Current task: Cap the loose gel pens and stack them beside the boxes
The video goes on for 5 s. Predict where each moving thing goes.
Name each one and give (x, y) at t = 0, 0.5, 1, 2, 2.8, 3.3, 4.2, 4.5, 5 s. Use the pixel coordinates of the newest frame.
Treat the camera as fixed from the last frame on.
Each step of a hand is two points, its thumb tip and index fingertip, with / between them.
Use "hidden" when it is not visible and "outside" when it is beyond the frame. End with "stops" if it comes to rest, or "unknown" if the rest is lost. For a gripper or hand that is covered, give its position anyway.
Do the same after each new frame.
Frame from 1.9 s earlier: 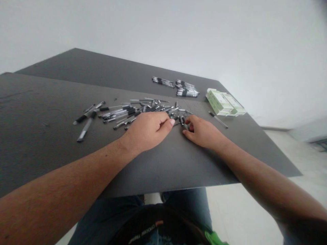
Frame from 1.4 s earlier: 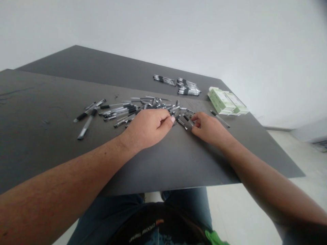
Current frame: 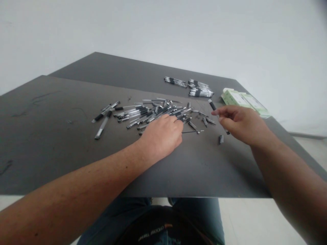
clear gel pen barrel with black grip: (219, 116) (219, 113) (210, 119) (208, 119) stops
thin black ink refill: (188, 132) (193, 117) (185, 113) (178, 106) (178, 106) (185, 114) (176, 101) stops
left hand: (176, 131)/(175, 133) (176, 125)/(179, 128) (180, 124)/(186, 120) (176, 111)/(179, 111) (178, 109)/(180, 112) (179, 111)/(182, 115) (173, 94)/(169, 98) (172, 91)/(168, 97) (171, 93)/(167, 98)
right hand: (219, 119)/(212, 116) (216, 117)/(211, 112) (209, 123)/(207, 120) (211, 125)/(207, 123) (212, 125)/(207, 124) (211, 126)/(206, 124) (207, 123)/(203, 122) stops

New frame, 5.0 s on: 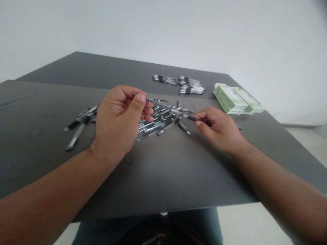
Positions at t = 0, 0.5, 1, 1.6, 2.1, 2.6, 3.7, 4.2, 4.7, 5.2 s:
clear gel pen barrel with black grip: (196, 120) (196, 120) (190, 129) (189, 131) (189, 131) (188, 131) (188, 132) (190, 135) (190, 134) (187, 133)
thin black ink refill: (157, 104) (160, 106) (171, 128) hidden hidden hidden hidden hidden hidden hidden
left hand: (148, 92)/(145, 99) (152, 95)/(150, 101) (171, 131)/(177, 127) (167, 132)/(169, 134) (166, 132)/(167, 135) (166, 132)/(167, 135) (167, 132)/(168, 136) stops
right hand: (198, 122)/(194, 121) (197, 123)/(194, 122) (192, 131)/(185, 130) (190, 133)/(184, 132) (193, 133)/(190, 133) (191, 134)/(188, 134) (190, 136)/(186, 132) (192, 138)/(189, 133) (191, 137)/(190, 136) (190, 135)/(188, 137)

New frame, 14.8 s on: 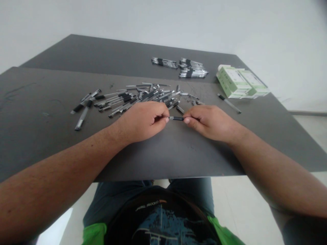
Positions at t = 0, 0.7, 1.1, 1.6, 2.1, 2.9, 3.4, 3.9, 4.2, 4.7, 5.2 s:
clear gel pen barrel with black grip: (183, 119) (183, 119) (183, 120) (200, 97) (199, 101) (191, 112) (191, 111) (191, 111) (192, 109) (189, 117) (189, 116)
small silver pen tip cone: hidden hidden hidden (186, 116) (186, 116) (186, 116) (186, 116) (186, 115) (187, 116) (176, 122) (176, 123)
left hand: (165, 119)/(165, 121) (165, 119)/(165, 122) (165, 119)/(165, 122) (164, 119)/(167, 115) (164, 120)/(166, 120) (163, 121)/(165, 122) (164, 121)/(165, 122) (165, 121)/(166, 123) (165, 121)/(166, 122) (171, 123)/(176, 120) (173, 123)/(174, 126)
right hand: (183, 121)/(183, 123) (182, 123)/(182, 122) (182, 123)/(182, 124) (198, 98)/(196, 104) (191, 111)/(196, 107) (189, 116)/(188, 115) (187, 116)/(187, 113) (187, 114)/(186, 113) (190, 114)/(188, 113) (182, 124)/(183, 122) (179, 125)/(182, 123)

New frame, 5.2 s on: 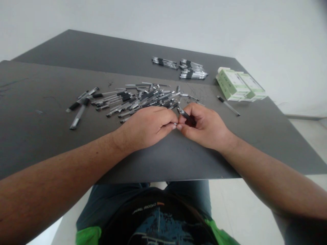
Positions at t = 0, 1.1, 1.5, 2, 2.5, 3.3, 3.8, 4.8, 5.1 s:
small silver pen tip cone: (176, 125) (170, 111) (171, 115) (172, 115) (172, 117) stops
left hand: (173, 125)/(174, 127) (165, 112)/(166, 113) (165, 116)/(168, 116) (165, 116)/(167, 117) (165, 118)/(167, 118) (166, 119)/(168, 120) stops
right hand: (180, 126)/(183, 124) (188, 115)/(184, 115) (185, 118)/(181, 118) (184, 119)/(181, 118) (183, 120)/(179, 119) (187, 122)/(184, 121) (185, 122)/(182, 121) stops

